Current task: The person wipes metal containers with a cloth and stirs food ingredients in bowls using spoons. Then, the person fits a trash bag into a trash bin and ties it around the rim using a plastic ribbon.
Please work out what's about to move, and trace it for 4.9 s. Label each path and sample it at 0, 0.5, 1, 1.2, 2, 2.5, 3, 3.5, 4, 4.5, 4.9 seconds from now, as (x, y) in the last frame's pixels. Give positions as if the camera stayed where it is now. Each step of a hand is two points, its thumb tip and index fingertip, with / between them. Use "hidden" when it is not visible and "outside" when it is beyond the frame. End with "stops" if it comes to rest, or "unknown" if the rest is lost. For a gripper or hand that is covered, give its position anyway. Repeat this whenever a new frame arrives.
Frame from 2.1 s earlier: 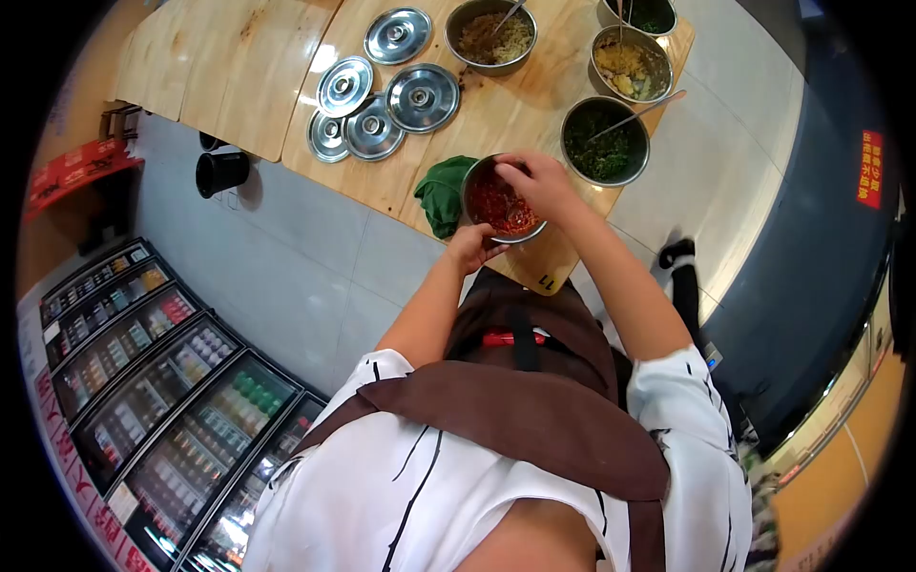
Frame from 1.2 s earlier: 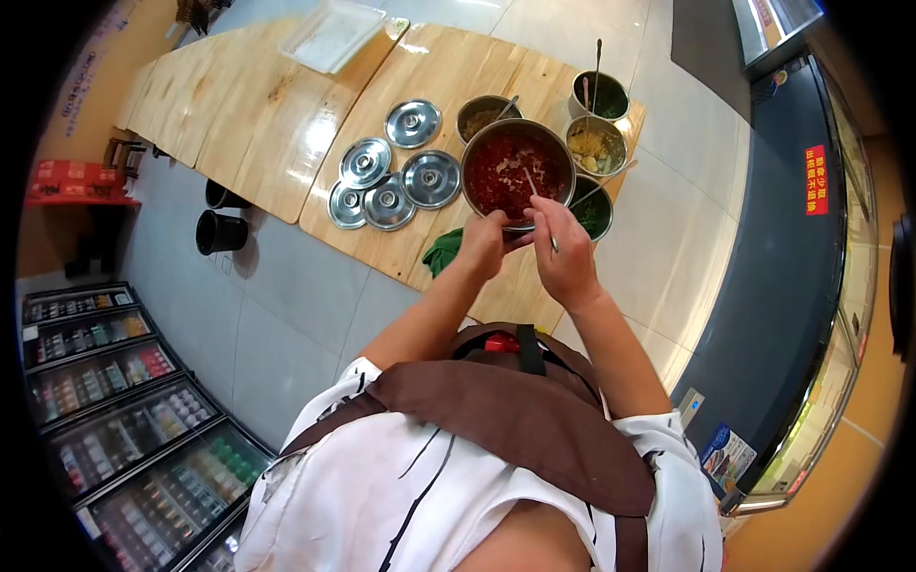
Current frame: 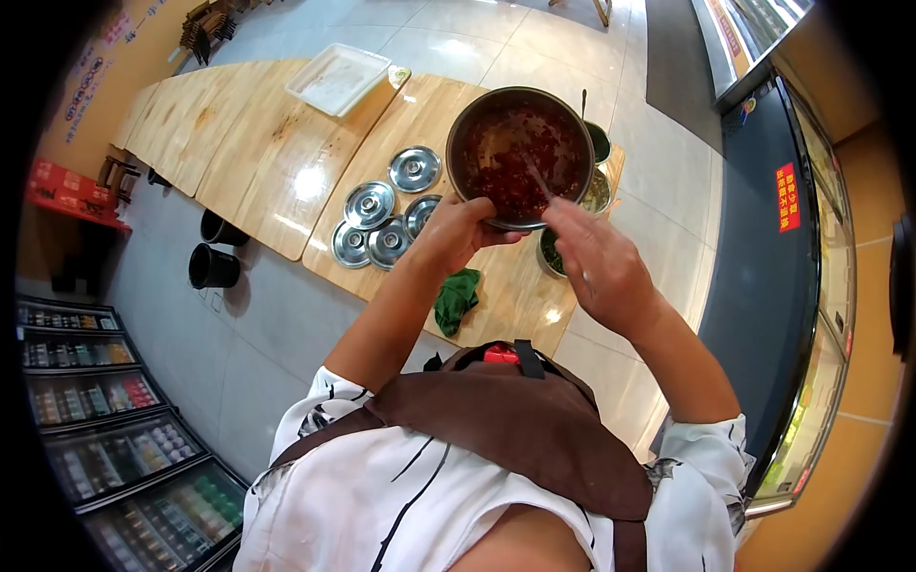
steel pot of red chili: (520, 157) (513, 168) (511, 187) (507, 193) (503, 199) (504, 216) (508, 225) (477, 275) (494, 279) stops
metal chili spoon: (537, 174) (531, 238) (553, 238) (532, 248) (527, 246) (539, 281) (534, 229) (521, 318) (542, 292) (542, 259) (542, 259)
steel pot with chopped herbs: (597, 142) (597, 142) (597, 142) (597, 142) (597, 142) (597, 142) (597, 142) (597, 142) (597, 142) (619, 85) (607, 114)
long steel spoon: (584, 104) (584, 104) (584, 104) (584, 104) (584, 104) (584, 104) (584, 104) (584, 104) (584, 104) (617, 66) (651, 138)
left hand: (494, 203)/(507, 187) (483, 215)/(495, 196) (478, 223)/(489, 204) (475, 229)/(487, 210) (477, 238)/(471, 207) (476, 249)/(482, 223) (483, 264)/(492, 247) (459, 301)/(466, 292) (481, 303)/(480, 298) (466, 271)/(446, 274) (579, 171)/(568, 175)
right hand: (566, 249)/(559, 216) (571, 293)/(558, 267) (586, 287)/(579, 268) (574, 307)/(566, 288) (548, 309)/(544, 287) (584, 332)/(570, 313) (556, 295)/(553, 268) (556, 331)/(546, 293) (628, 153)/(629, 157) (612, 146)/(608, 149) (610, 146)/(607, 152)

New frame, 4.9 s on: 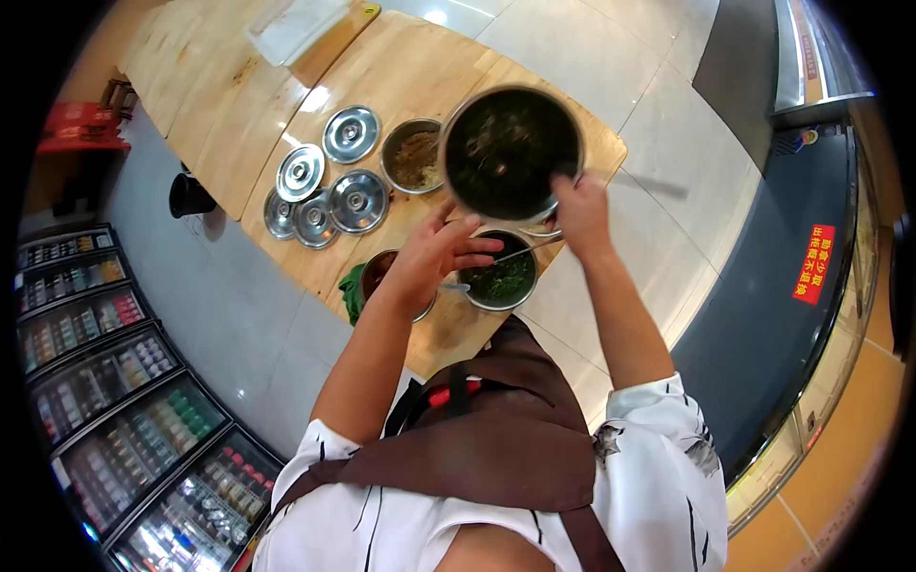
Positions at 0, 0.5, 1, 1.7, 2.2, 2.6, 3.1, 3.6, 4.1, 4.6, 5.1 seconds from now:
steel pot with chopped herbs: (511, 153) (444, 290) (452, 268) (457, 287) (456, 252) (489, 261) (493, 266) (467, 234) (479, 250) (483, 244) (478, 240)
long steel spoon: (630, 180) (490, 336) (490, 325) (488, 351) (520, 313) (537, 349) (537, 338) (517, 274) (505, 288) (504, 313) (531, 304)
left hand: (465, 224)/(470, 212) (428, 321)/(436, 298) (443, 304)/(454, 283) (422, 314)/(437, 280) (436, 295)/(432, 251) (463, 283)/(430, 247) (473, 284)/(441, 250) (452, 266)/(444, 241) (458, 272)/(466, 251) (456, 270)/(462, 244) (456, 266)/(441, 235)
right hand: (556, 175)/(550, 181) (532, 327)/(525, 297) (504, 363)/(492, 346) (529, 378)/(519, 352) (531, 365)/(539, 343) (539, 360)/(531, 359) (538, 360)/(538, 356) (532, 325)/(534, 296) (518, 334)/(520, 304) (539, 340)/(530, 311) (537, 340)/(543, 310)

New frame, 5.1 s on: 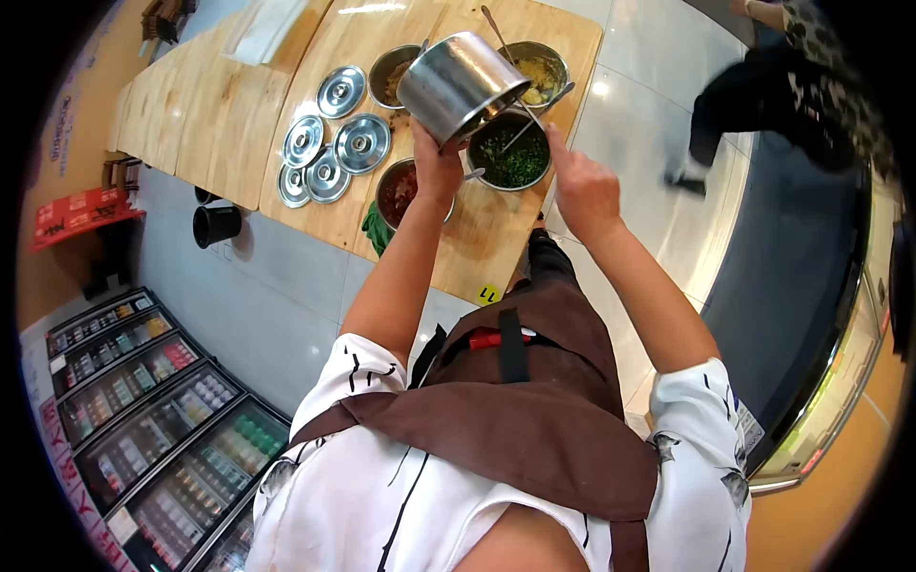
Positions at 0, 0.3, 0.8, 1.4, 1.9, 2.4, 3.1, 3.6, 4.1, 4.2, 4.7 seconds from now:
steel pot with chopped herbs: (462, 89) (493, 112) (471, 115) (368, 200) (308, 318) (324, 332) (354, 413) (407, 502) (461, 548) (479, 550) outside
long steel spoon: (531, 114) (535, 135) (541, 164) (388, 231) (332, 329) (347, 339) (374, 414) (412, 502) (465, 542) (480, 545) outside
steel pot with chopped herbs: (510, 152) (510, 152) (510, 152) (510, 152) (510, 152) (491, 144) (491, 168) (432, 348) (345, 470) (343, 491) (368, 560)
long steel spoon: (541, 114) (541, 114) (541, 114) (541, 114) (483, 121) (448, 153) (434, 225) hidden hidden hidden outside
left hand: (453, 129)/(429, 102) (475, 139)/(431, 106) (469, 152)/(440, 132) (384, 236)/(396, 237) (339, 337)/(344, 330) (355, 349)/(363, 339) (383, 422)/(387, 405) (429, 503)/(432, 505) (468, 542)/(466, 541) (483, 545)/(479, 543) (483, 571)/(480, 569)
right hand: (562, 174)/(551, 129) (563, 196)/(556, 156) (573, 220)/(572, 197) (544, 145)/(556, 146) (549, 124)/(548, 125) (521, 184)/(509, 183) (526, 203)/(523, 204) (462, 351)/(462, 350) (353, 468)/(354, 469) (349, 489)/(350, 491) (366, 557)/(367, 558)

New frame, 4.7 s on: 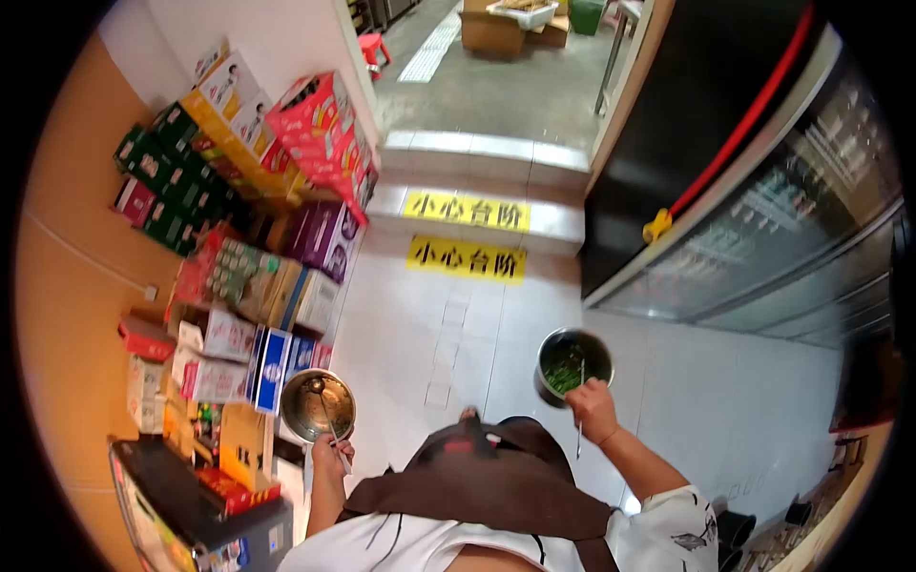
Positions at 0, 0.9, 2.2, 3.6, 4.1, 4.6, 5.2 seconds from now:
steel pot with chopped herbs: (318, 406) (370, 118) outside outside outside outside outside
long steel spoon: (329, 420) (379, 125) outside outside outside outside outside
steel pot with chopped herbs: (572, 368) (543, 93) outside (665, 4) (682, 7) (690, 2) (698, 2)
long steel spoon: (581, 405) (546, 59) outside outside outside outside outside
left hand: (332, 433)/(340, 429) (374, 132)/(377, 132) outside outside outside outside outside
right hand: (575, 406)/(573, 405) (544, 80)/(544, 79) outside outside (680, 1)/(681, 1) outside outside

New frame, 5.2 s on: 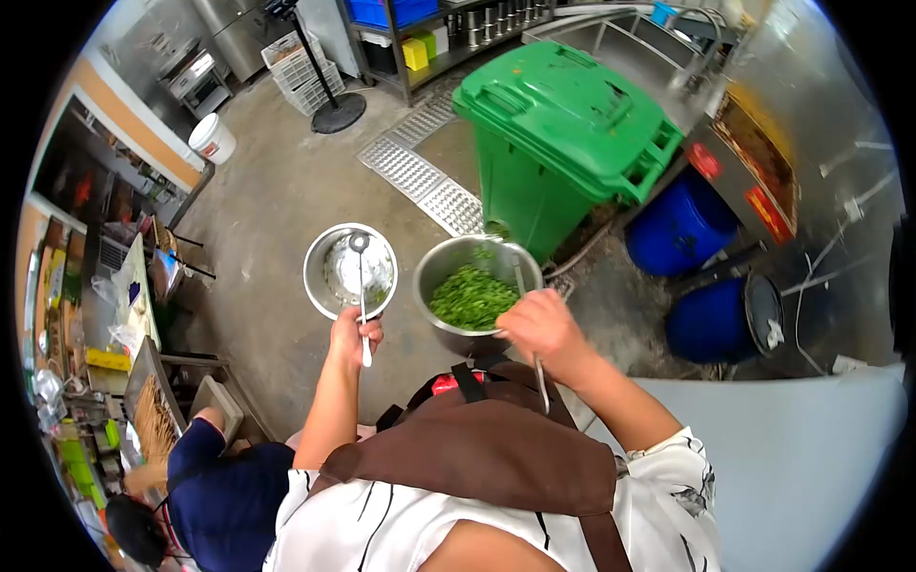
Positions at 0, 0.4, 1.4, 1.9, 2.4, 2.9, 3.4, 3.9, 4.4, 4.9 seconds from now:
steel pot with chopped herbs: (351, 272) (387, 148) (407, 84) (399, 89) (424, 85) (406, 79) (337, 67) (360, 16) outside outside
long steel spoon: (362, 293) (392, 159) (402, 83) (402, 86) (427, 83) (412, 75) (340, 62) (359, 14) outside outside
steel pot with chopped herbs: (477, 290) (382, 166) (374, 141) (378, 156) (394, 156) (397, 141) (340, 46) (358, 19) outside outside
long steel spoon: (528, 326) (434, 214) (433, 188) (442, 185) (451, 190) (452, 166) (386, 69) (395, 31) outside outside
green trash bin lid: (567, 114) (567, 114) (567, 114) (585, 69) (774, 200) hidden hidden hidden hidden hidden
left hand: (359, 307)/(369, 307) (391, 193)/(407, 199) (391, 131)/(394, 135) (384, 132)/(389, 140) (402, 124)/(404, 133) (387, 122)/(391, 127) (331, 104)/(338, 108) (353, 46)/(358, 51) (387, 7)/(390, 11) outside
right hand: (510, 328)/(510, 321) (452, 247)/(447, 239) (476, 59)/(477, 50) (557, 25)/(562, 16) (811, 222)/(808, 219) (509, 149)/(510, 133) (365, 75)/(372, 70) (377, 34)/(376, 41) outside/(405, 1) outside

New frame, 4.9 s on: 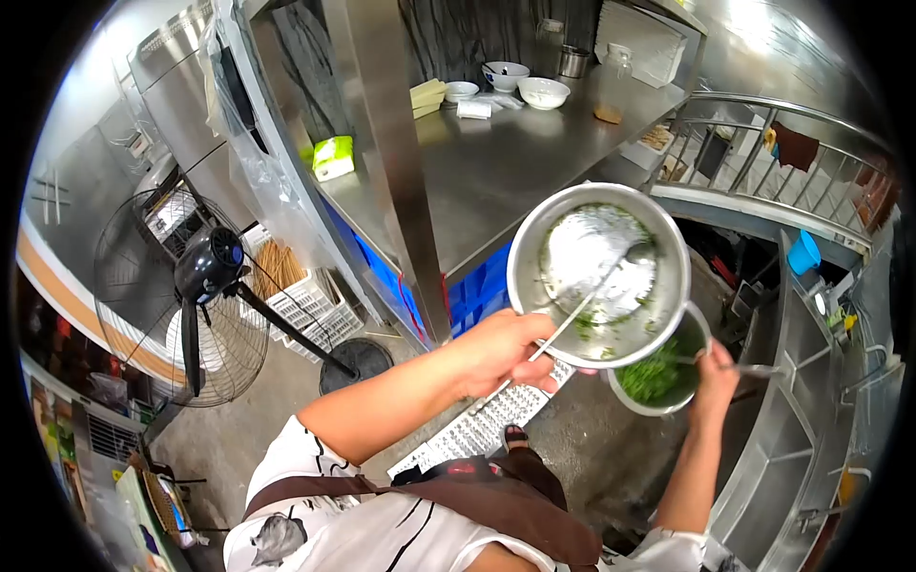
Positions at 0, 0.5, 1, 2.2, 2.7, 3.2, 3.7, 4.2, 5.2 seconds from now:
steel pot with chopped herbs: (598, 275) (600, 82) (530, 74) stops
long steel spoon: (577, 312) (601, 115) (548, 84) (577, 81) hidden hidden hidden hidden hidden
steel pot with chopped herbs: (658, 369) (532, 125) (537, 137) (516, 125) stops
long steel spoon: (733, 368) (667, 195) (593, 91) hidden hidden hidden hidden hidden hidden
left hand: (561, 331)/(576, 354) (592, 119)/(602, 125) (531, 94)/(531, 104) (523, 324)/(527, 320) outside unknown
right hand: (701, 350)/(701, 335) (599, 116)/(593, 118) (567, 93)/(563, 103) (537, 307)/(520, 308) (365, 476)/(370, 484) (251, 506)/(255, 507) (170, 477)/(180, 479) (193, 418)/(205, 407) (205, 527)/(218, 538)

